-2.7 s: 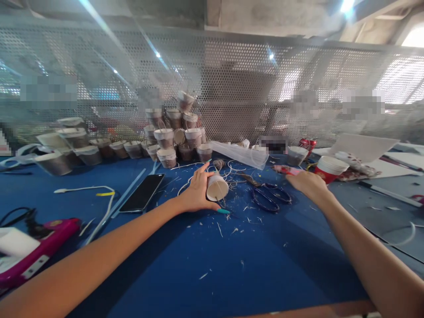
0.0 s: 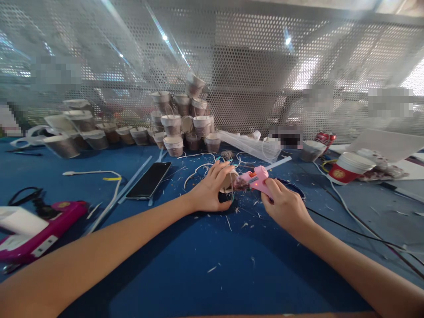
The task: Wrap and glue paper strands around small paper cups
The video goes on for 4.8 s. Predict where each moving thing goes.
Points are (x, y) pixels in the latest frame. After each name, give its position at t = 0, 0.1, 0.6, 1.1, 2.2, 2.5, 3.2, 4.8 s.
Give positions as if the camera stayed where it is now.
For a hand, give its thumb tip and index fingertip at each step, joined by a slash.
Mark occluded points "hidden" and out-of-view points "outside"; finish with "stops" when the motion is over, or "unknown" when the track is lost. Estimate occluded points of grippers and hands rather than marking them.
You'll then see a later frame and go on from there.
left hand: (231, 203)/(239, 169) (231, 202)/(238, 169) (231, 202)/(238, 170) (231, 203)/(238, 170) (231, 202)/(238, 171) (231, 203)/(238, 171) (231, 202)/(238, 171) (223, 202)/(230, 164)
right hand: (266, 190)/(264, 189) (264, 191)/(264, 187) (264, 190)/(264, 187) (266, 189)/(264, 188) (262, 188)/(266, 183) stops

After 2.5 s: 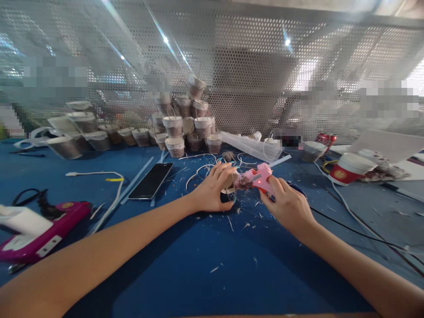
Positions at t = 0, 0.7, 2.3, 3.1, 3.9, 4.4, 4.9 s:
brown wrapped paper cup with white rim: (229, 185) (229, 185) (228, 180) (228, 174) stops
pink hot glue gun: (259, 177) (259, 177) hidden (311, 178) stops
left hand: (233, 203)/(240, 171) (233, 203)/(240, 171) (225, 202)/(232, 164) (223, 183)/(226, 164) (223, 184)/(229, 164) stops

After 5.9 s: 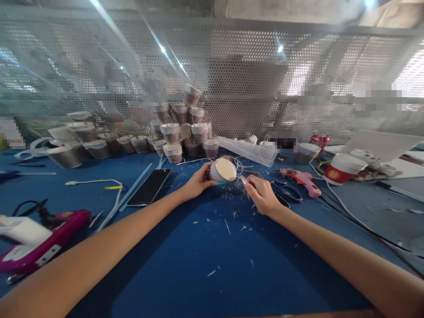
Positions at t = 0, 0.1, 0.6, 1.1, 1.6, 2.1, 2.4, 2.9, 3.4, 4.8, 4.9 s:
brown wrapped paper cup with white rim: (223, 171) (221, 170) (221, 170) (232, 178) (235, 184) (234, 182) (235, 183) (229, 184) (232, 168) (196, 167) (198, 169)
left hand: (217, 183)/(218, 164) (217, 182)/(217, 164) (217, 186)/(217, 162) (238, 198)/(236, 170) (237, 200)/(229, 164) (236, 196)/(231, 168) (236, 195)/(229, 165) (232, 189)/(226, 168) (229, 188)/(222, 156) (194, 156)/(201, 159) (193, 155)/(200, 162)
right hand: (244, 183)/(247, 193) (247, 182)/(249, 191) (237, 191)/(242, 177) (231, 206)/(241, 162) (241, 192)/(242, 165) (236, 194)/(236, 170) (236, 197)/(235, 169) (235, 202)/(239, 162) (231, 203)/(231, 172) (239, 198)/(236, 191) (239, 198)/(236, 192)

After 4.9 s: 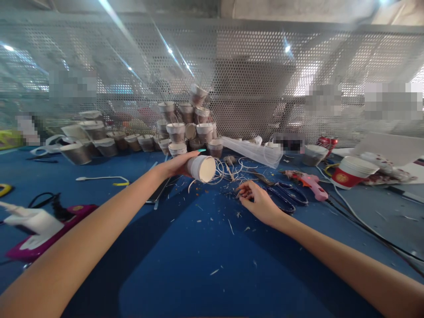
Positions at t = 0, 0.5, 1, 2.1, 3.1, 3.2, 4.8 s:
brown wrapped paper cup with white rim: (202, 168) (198, 175) (199, 178) (209, 162) (200, 154) (201, 154) (196, 159)
stack of red and white paper cups: (352, 172) (352, 172) (352, 172) (352, 172) (352, 172) (352, 172) (334, 131)
left hand: (198, 154)/(205, 161) (201, 159)/(194, 166) (193, 187)/(210, 166) (206, 166)/(215, 152) (199, 161)/(198, 150) (200, 161)/(198, 149) (206, 162)/(212, 132)
right hand: (243, 198)/(240, 191) (242, 199)/(239, 193) (242, 198)/(239, 193) (240, 198)/(238, 192) (243, 198)/(241, 193) (243, 199)/(241, 193) (317, 116)/(330, 119)

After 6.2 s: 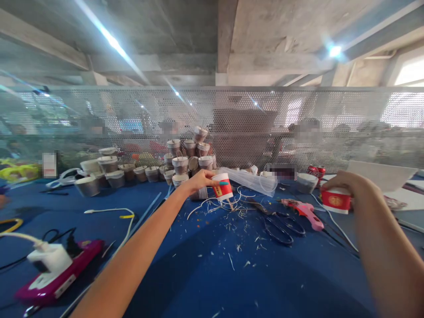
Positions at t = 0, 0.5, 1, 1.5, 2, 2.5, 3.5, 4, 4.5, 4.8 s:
stack of red and white paper cups: (337, 199) (343, 203) (346, 204) stops
single red and white paper cup: (222, 186) (192, 148) (207, 185) (230, 194) (226, 202) (223, 206) (227, 219) (228, 220) (229, 213) (228, 214)
blue-handled scissors: (277, 222) (277, 222) (279, 223) (280, 211) (266, 198) (270, 206) (254, 212) (254, 214) (255, 210) (256, 211)
left hand: (222, 184)/(221, 182) (184, 146)/(194, 144) (208, 175)/(220, 180) (224, 186)/(236, 191) (221, 194)/(229, 194) (220, 196)/(231, 197) (221, 205)/(235, 216) (220, 206)/(237, 218) (228, 214)/(237, 213) (229, 214)/(238, 214)
right hand: (323, 186)/(332, 188) (319, 189)/(329, 188) (276, 227)/(273, 217) (278, 215)/(281, 221) (268, 202)/(265, 199) (271, 191)/(264, 214) (250, 219)/(258, 207) (250, 219)/(257, 211) (252, 214)/(260, 210) (252, 215)/(261, 213)

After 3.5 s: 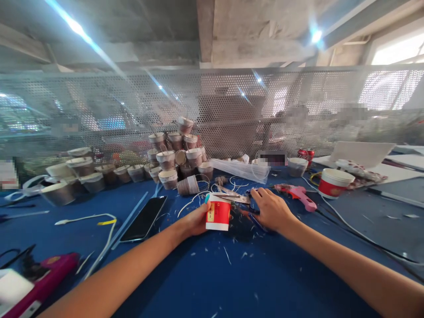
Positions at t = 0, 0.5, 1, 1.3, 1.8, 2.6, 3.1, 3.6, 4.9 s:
left hand: (211, 199)/(227, 208) (209, 200)/(229, 210) (219, 208)/(229, 205) (220, 207)/(230, 206) (219, 207)/(229, 207) (225, 212)/(229, 205) (226, 212)/(229, 205) (230, 215)/(229, 201) (235, 218)/(231, 196)
right hand: (243, 209)/(250, 196) (243, 210)/(250, 200) (245, 205)/(253, 199) (245, 205)/(254, 202) (245, 205)/(255, 203) (246, 206)/(255, 197) (247, 204)/(258, 200) stops

